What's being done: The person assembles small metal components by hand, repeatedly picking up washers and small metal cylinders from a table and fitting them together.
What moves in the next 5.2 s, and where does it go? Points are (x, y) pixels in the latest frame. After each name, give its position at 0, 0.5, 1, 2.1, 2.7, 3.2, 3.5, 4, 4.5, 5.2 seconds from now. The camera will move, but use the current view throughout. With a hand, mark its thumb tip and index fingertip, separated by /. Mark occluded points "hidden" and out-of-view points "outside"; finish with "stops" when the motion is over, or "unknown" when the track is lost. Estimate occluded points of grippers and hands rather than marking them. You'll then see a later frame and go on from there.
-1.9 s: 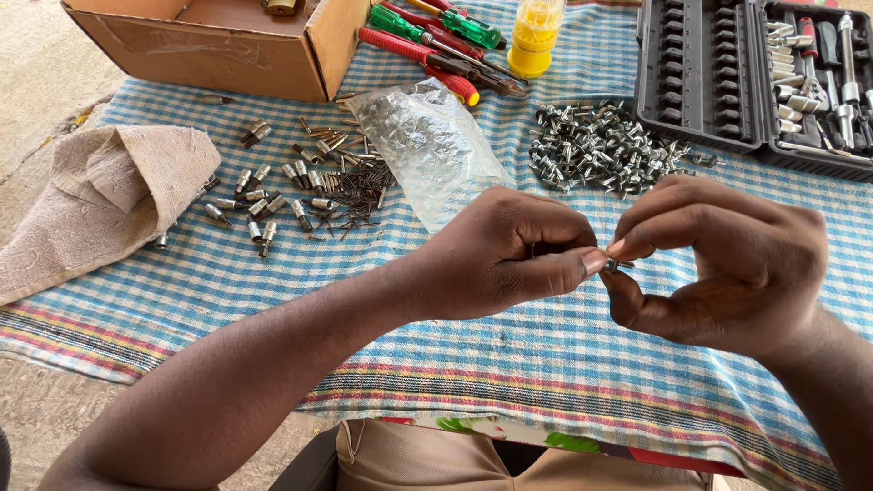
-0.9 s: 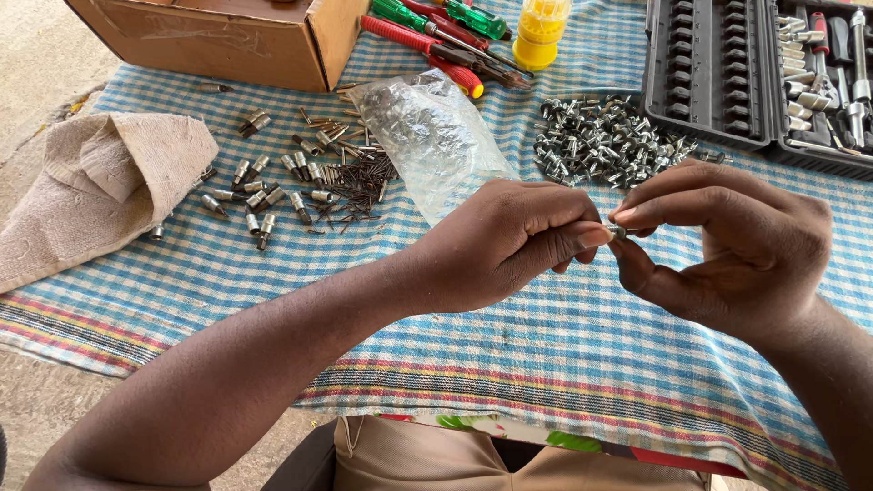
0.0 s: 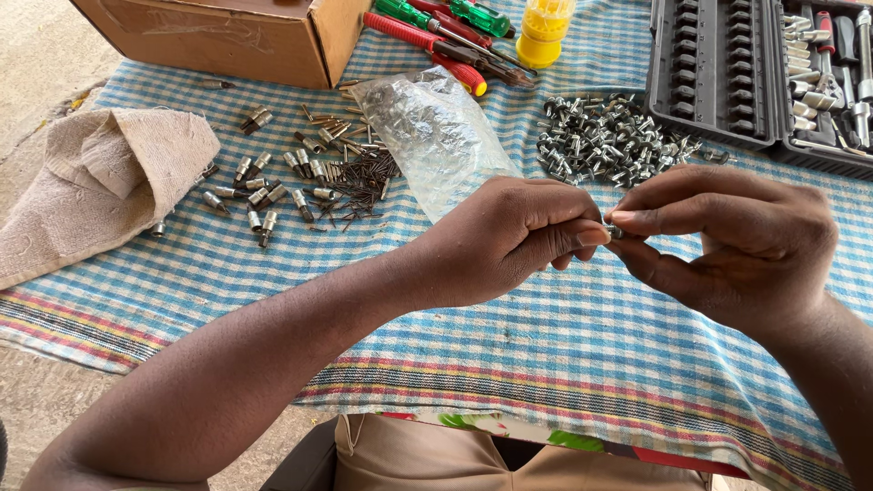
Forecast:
small metal bolt assembly: (612, 230) (609, 226) (606, 228) (605, 230) (608, 228) (621, 233) (623, 238) (620, 245) (571, 178) (595, 181)
left hand: (595, 244)/(585, 247) (593, 232)/(579, 245) (592, 234)/(585, 244) (595, 220)/(576, 254) (596, 224)/(581, 246) (600, 230)/(572, 258) (603, 241)/(575, 260) (604, 242)/(577, 260) (574, 186)/(546, 214) (583, 201)/(570, 203)
right hand: (613, 252)/(626, 224) (611, 243)/(623, 222) (610, 244)/(622, 223) (601, 246)/(614, 212) (600, 245)/(614, 211) (612, 247)/(628, 209) (614, 251)/(629, 218) (608, 258)/(626, 222) (660, 216)/(687, 200) (630, 192)/(625, 178)

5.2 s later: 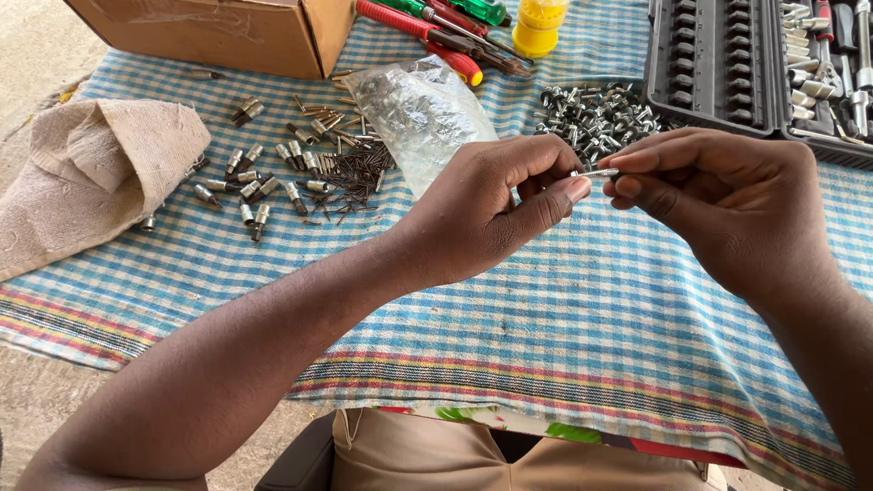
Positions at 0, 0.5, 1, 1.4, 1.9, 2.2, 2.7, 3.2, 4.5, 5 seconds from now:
small metal bolt assembly: (595, 173) (598, 180) (600, 178) (597, 168) (594, 170) (591, 176) (593, 177) (594, 185) (596, 194) (595, 192)
left hand: (583, 193)/(570, 195) (590, 210)/(581, 197) (588, 207)/(582, 196) (584, 195)/(576, 190) (578, 197)/(569, 192) (579, 198)/(565, 195) (574, 193)/(570, 193) (579, 196)/(579, 200) (583, 211)/(573, 212) (571, 215)/(573, 197)
right hand: (630, 185)/(625, 171) (617, 201)/(618, 189) (613, 198)/(620, 188) (621, 193)/(611, 178) (633, 179)/(615, 155) (639, 172)/(619, 158) (630, 197)/(622, 165) (614, 209)/(606, 183) (606, 206)/(611, 190) (606, 207)/(610, 188)

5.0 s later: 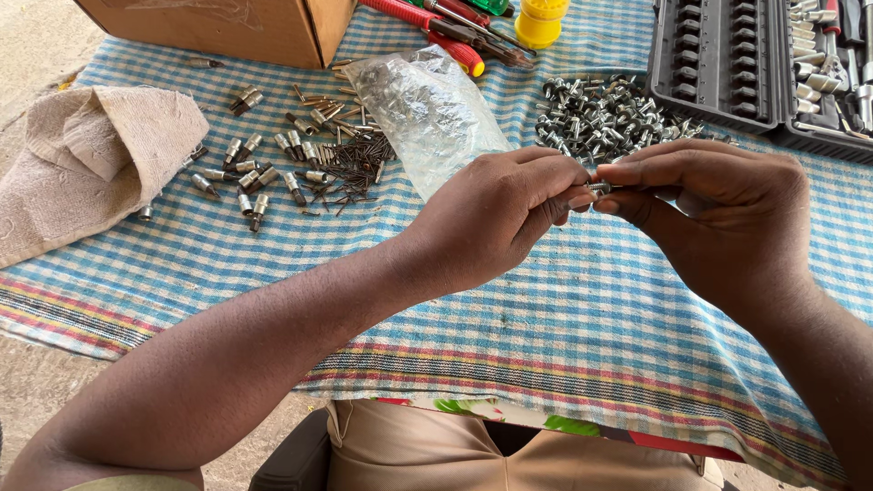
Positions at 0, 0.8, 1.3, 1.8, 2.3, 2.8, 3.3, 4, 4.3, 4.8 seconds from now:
small metal bolt with washer: hidden hidden hidden hidden (688, 156) (586, 178) (582, 180) (587, 198) (583, 208) (594, 208)
left hand: (574, 209)/(575, 191) (533, 124)/(500, 126) (524, 105)/(491, 117) (549, 225)/(599, 216) (553, 245)/(583, 232) (579, 222)/(574, 172) (571, 206)/(564, 176) (571, 206)/(557, 191) (575, 208)/(557, 204) (578, 213)/(561, 208)
right hand: (609, 202)/(613, 182) (608, 278)/(587, 261) (646, 143)/(659, 124) (703, 162)/(701, 139) (700, 158)/(703, 137) (599, 180)/(581, 185) (592, 184)/(576, 181) (585, 221)/(591, 188) (575, 223)/(588, 194) (585, 226)/(594, 196)

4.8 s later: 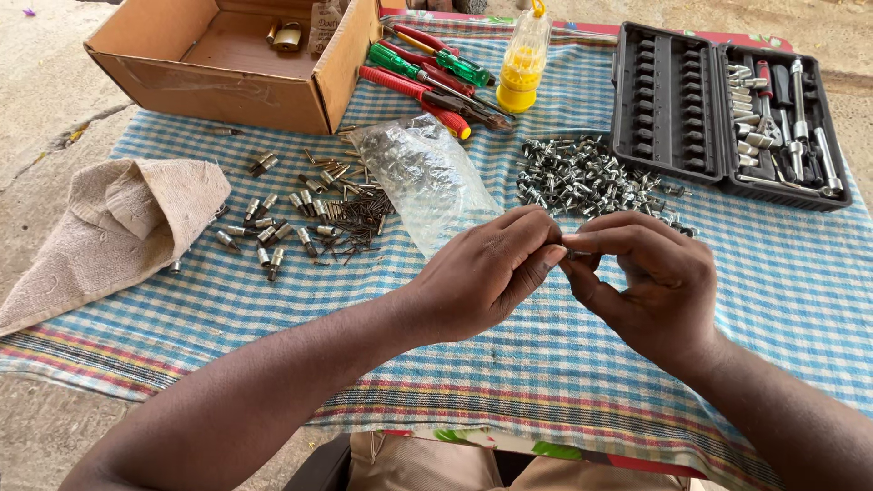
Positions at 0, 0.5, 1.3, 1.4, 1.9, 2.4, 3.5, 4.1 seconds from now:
small metal bolt with washer: (573, 252) (578, 270) (583, 281) (583, 281) (576, 268) hidden hidden hidden
left hand: (559, 257)/(544, 253) (561, 280)/(542, 266) (574, 286)/(556, 275) (572, 287)/(554, 276) (568, 276)/(547, 267) (465, 196)/(481, 169) (526, 292)/(554, 280) (556, 263)/(540, 231)
right hand: (566, 267)/(573, 241) (575, 285)/(576, 256) (569, 298)/(584, 272) (571, 296)/(585, 271) (574, 282)/(581, 254) (572, 334)/(556, 321) (650, 223)/(657, 197) (598, 224)/(590, 224)

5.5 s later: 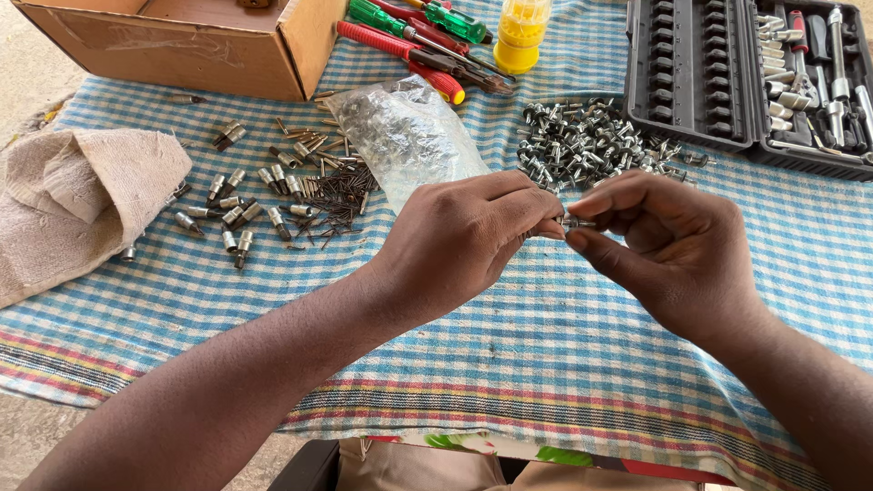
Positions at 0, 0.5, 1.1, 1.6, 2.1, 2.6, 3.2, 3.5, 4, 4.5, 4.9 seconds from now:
left hand: (541, 230)/(559, 206) (540, 235)/(560, 208) (547, 239)/(562, 215) (544, 240)/(557, 214) (555, 245)/(559, 225) (562, 242)/(548, 233) (558, 243)/(541, 239) (459, 165)/(461, 137) (431, 179)/(462, 133) (498, 224)/(510, 182) (552, 296)/(549, 275)
right hand: (581, 241)/(578, 211) (581, 245)/(585, 214) (580, 254)/(587, 223) (572, 251)/(579, 225) (578, 252)/(584, 221) (573, 261)/(582, 221) (577, 254)/(581, 223) (582, 246)/(578, 221) (541, 211)/(543, 164) (707, 171)/(713, 162) (642, 219)/(659, 205)

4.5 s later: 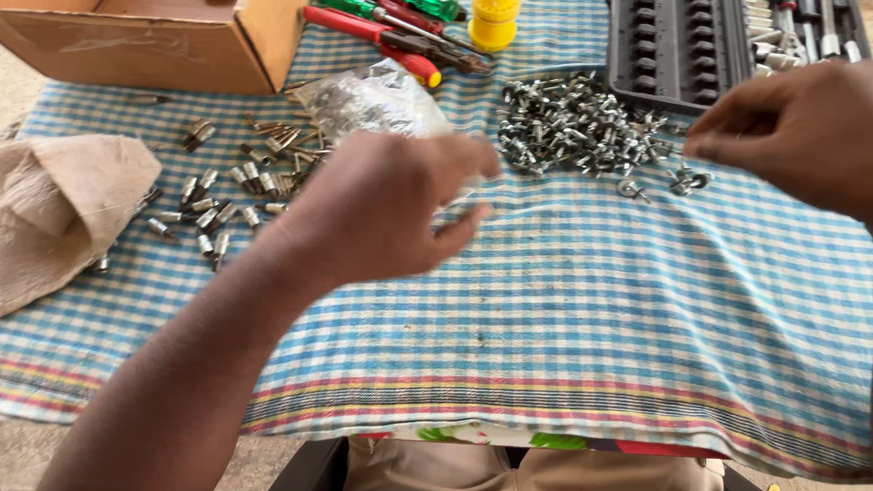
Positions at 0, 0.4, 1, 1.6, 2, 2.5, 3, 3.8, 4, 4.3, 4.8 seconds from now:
small metal bolt with washer: (632, 191) (625, 188) (555, 214) (562, 224) (560, 220) (563, 216) (563, 216) (563, 218) stops
left hand: (477, 213)/(486, 169) (536, 282)/(533, 261) (542, 234)/(534, 216) (545, 237)/(545, 223) (541, 232)/(545, 217) (536, 235)/(546, 211) (535, 232)/(544, 211) (546, 235)/(538, 220) (548, 239)/(542, 221) (545, 236)/(543, 218) (545, 239)/(534, 225)
right hand: (688, 144)/(694, 135) (625, 198)/(642, 182) (560, 227)/(561, 202) (561, 240)/(565, 209) (557, 233)/(562, 202) (559, 234)/(567, 203) (557, 240)/(567, 204) (553, 228)/(565, 205) (552, 230)/(572, 207) (551, 235)/(570, 204) (557, 240)/(564, 213)

